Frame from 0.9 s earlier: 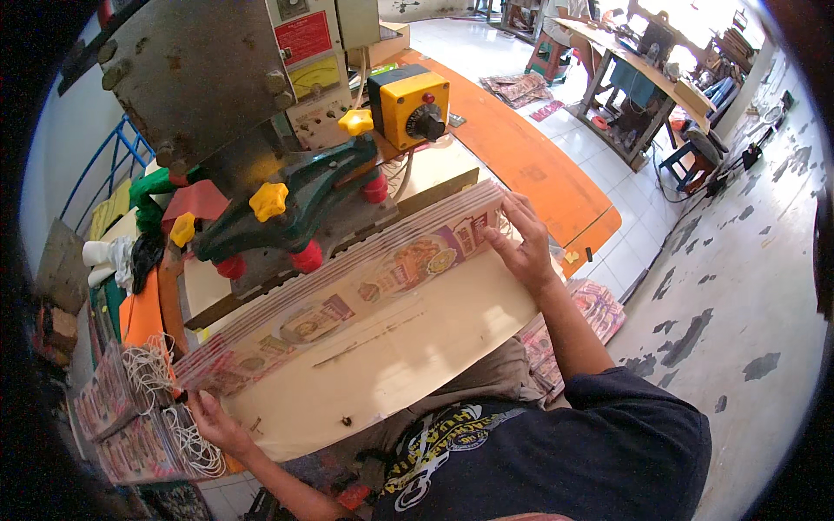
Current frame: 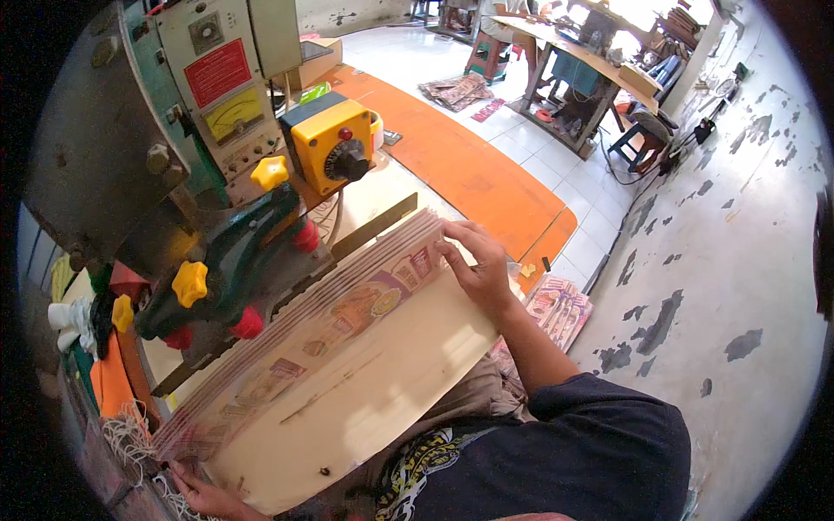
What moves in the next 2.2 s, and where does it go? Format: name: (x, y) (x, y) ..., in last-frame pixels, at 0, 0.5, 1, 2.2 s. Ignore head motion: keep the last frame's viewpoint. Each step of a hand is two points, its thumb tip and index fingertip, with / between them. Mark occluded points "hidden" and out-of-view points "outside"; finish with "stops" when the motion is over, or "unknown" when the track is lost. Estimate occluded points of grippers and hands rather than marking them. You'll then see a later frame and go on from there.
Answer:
right hand: (442, 247)/(443, 223) (446, 245)/(445, 226) (444, 251)/(442, 231) (662, 448)/outside

